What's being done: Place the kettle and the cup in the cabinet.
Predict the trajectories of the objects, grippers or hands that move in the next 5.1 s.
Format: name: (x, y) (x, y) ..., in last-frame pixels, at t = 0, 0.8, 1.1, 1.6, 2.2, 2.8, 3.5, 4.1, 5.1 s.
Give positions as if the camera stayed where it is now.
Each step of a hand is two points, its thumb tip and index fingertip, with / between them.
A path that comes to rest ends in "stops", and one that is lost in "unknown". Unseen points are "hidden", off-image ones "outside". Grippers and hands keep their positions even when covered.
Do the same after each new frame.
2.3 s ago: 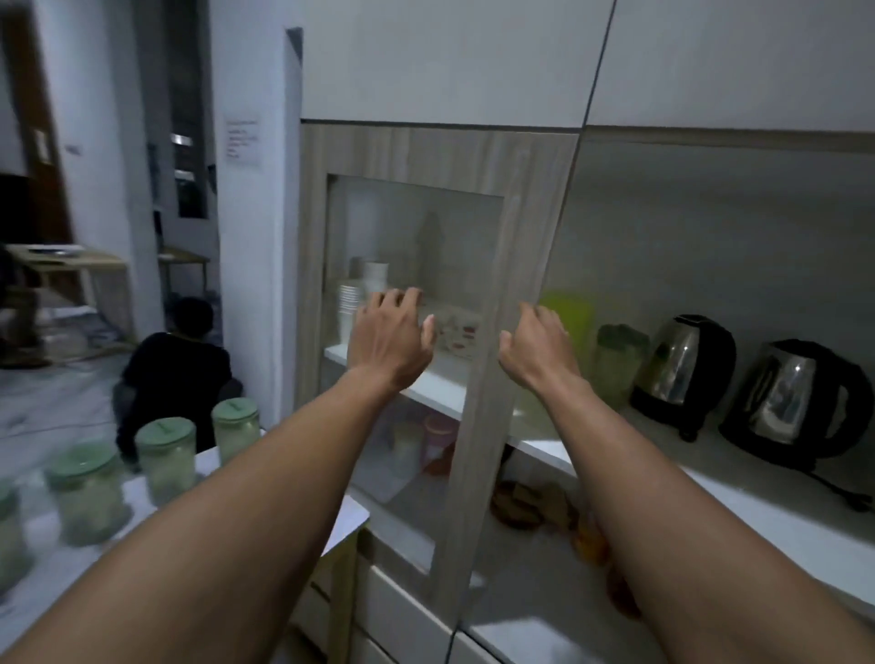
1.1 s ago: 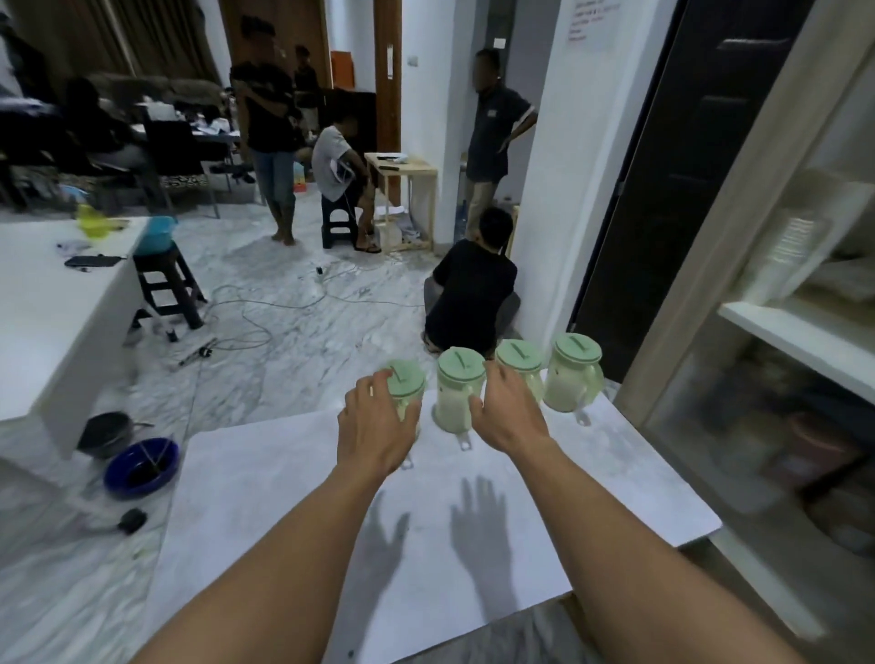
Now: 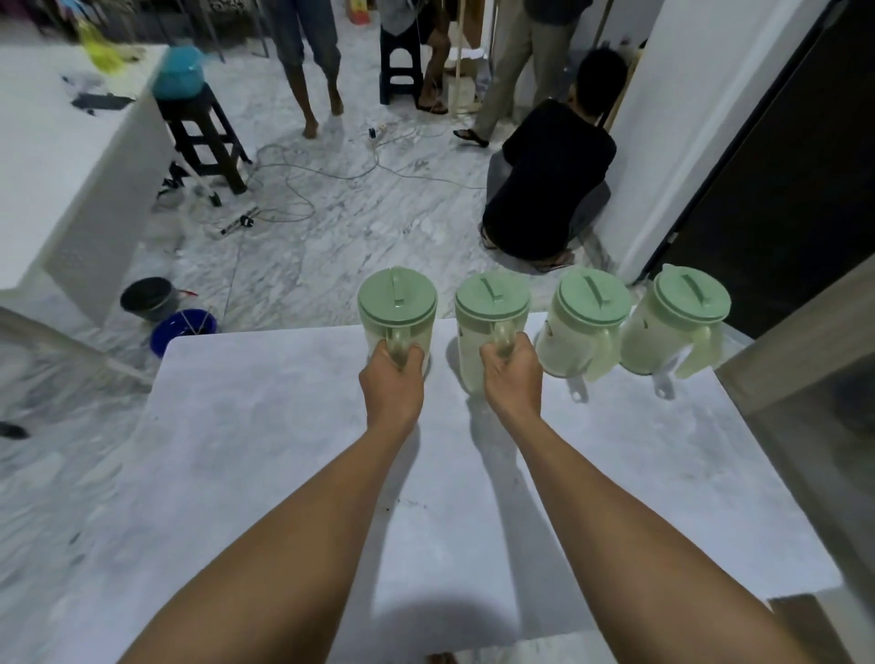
clear pitcher with green lid: (398, 320) (478, 205) (815, 288) hidden hidden hidden hidden hidden hidden
clear pitcher with green lid: (491, 327) (688, 335) outside hidden hidden hidden hidden hidden hidden
left hand: (411, 346)/(411, 357) (443, 238)/(439, 285) unknown
right hand: (490, 346)/(495, 352) (726, 371)/(700, 393) unknown

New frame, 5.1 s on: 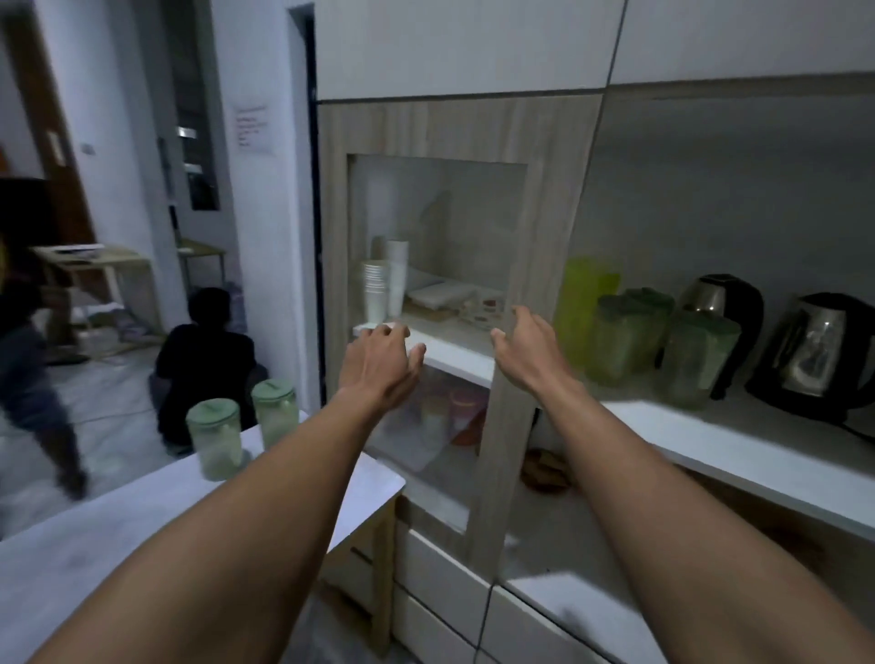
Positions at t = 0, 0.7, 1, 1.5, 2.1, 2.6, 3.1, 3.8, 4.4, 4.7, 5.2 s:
clear pitcher with green lid: (216, 438) (216, 438) (216, 438) (210, 436) (208, 437) (173, 411) (166, 364) (340, 336) (555, 375) (644, 372) (735, 380)
clear pitcher with green lid: (276, 412) (276, 412) (276, 412) (273, 410) (272, 419) (260, 400) (272, 364) (465, 372) (723, 446) (828, 448) outside
left hand: (421, 342)/(406, 337) (198, 395)/(185, 391) (217, 399)/(202, 397) (240, 423)/(215, 436) (226, 422)/(225, 434) (178, 390)/(180, 404) (149, 336)/(155, 358) (328, 300)/(335, 331) (563, 346)/(567, 361) (652, 342)/(649, 366) (749, 357)/(745, 375)
right hand: (497, 329)/(517, 312) (275, 365)/(292, 348) (276, 378)/(284, 370) (276, 407)/(292, 401) (272, 409)/(277, 413) (258, 387)/(261, 394) (259, 353)/(262, 364) (462, 352)/(464, 373) (754, 417)/(738, 442) (864, 424)/(839, 441) outside

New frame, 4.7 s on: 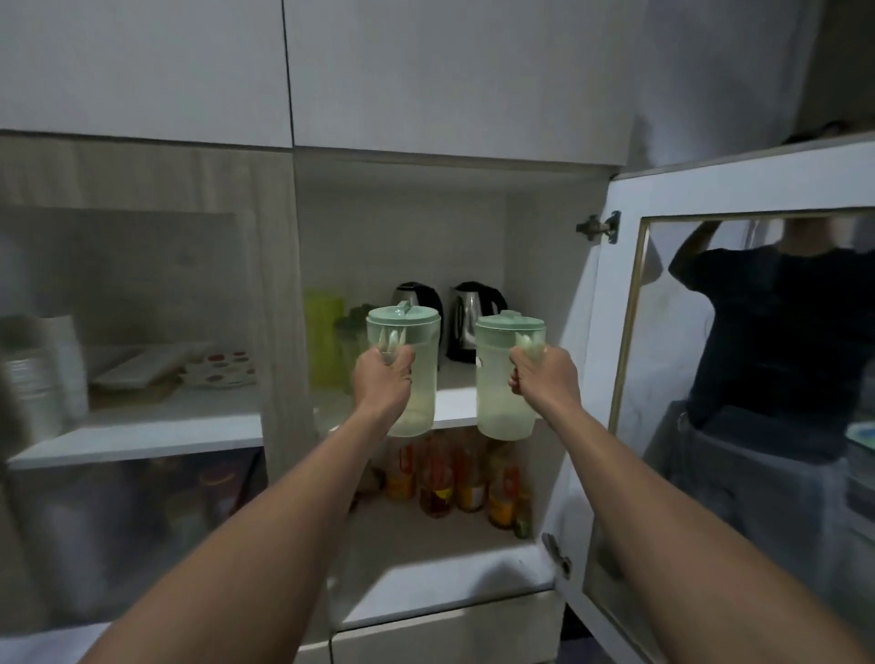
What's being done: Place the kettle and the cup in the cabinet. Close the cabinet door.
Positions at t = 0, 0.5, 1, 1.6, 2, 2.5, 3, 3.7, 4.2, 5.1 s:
clear pitcher with green lid: (405, 370) (452, 353) (472, 346) stops
clear pitcher with green lid: (509, 375) (525, 358) (523, 353) (518, 341) stops
wood-framed glass cabinet door: (738, 418) (738, 418) (738, 418) (738, 418) (738, 418) (738, 418) (738, 418) (781, 406) (783, 418) (501, 406)
left hand: (406, 346)/(408, 363) (455, 336)/(457, 348) (476, 337)/(475, 345) (479, 332)/(467, 340) (485, 345)/(456, 340) (488, 309)/(483, 308) (648, 259)/(640, 255) outside outside (456, 88)/(451, 53)
right hand: (517, 355)/(512, 369) (531, 344)/(527, 357) (526, 340)/(525, 351) (515, 335)/(518, 343) (515, 333)/(530, 340) (537, 324)/(542, 314) (777, 217)/(782, 208) outside outside (482, 144)/(493, 118)

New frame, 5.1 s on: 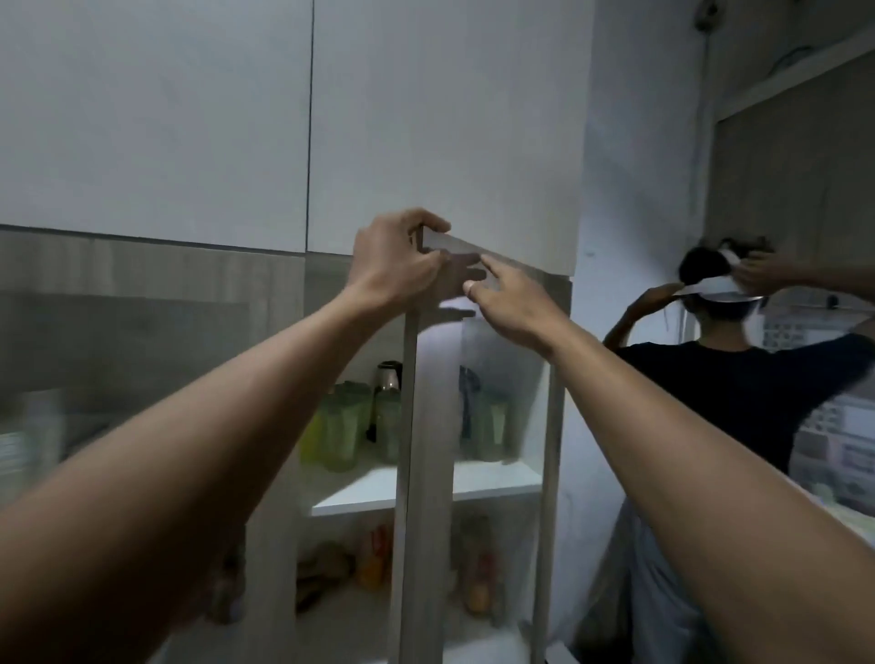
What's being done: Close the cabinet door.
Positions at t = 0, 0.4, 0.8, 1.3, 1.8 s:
wood-framed glass cabinet door: (479, 479) (435, 458) (426, 444) (432, 436) (427, 432)
left hand: (454, 250)/(450, 226) (348, 290)/(355, 268) (372, 314)/(358, 289) (369, 321)/(354, 301) (373, 320)/(360, 291)
right hand: (469, 280)/(475, 259) (430, 306)/(448, 272) (438, 323)/(449, 290) stops

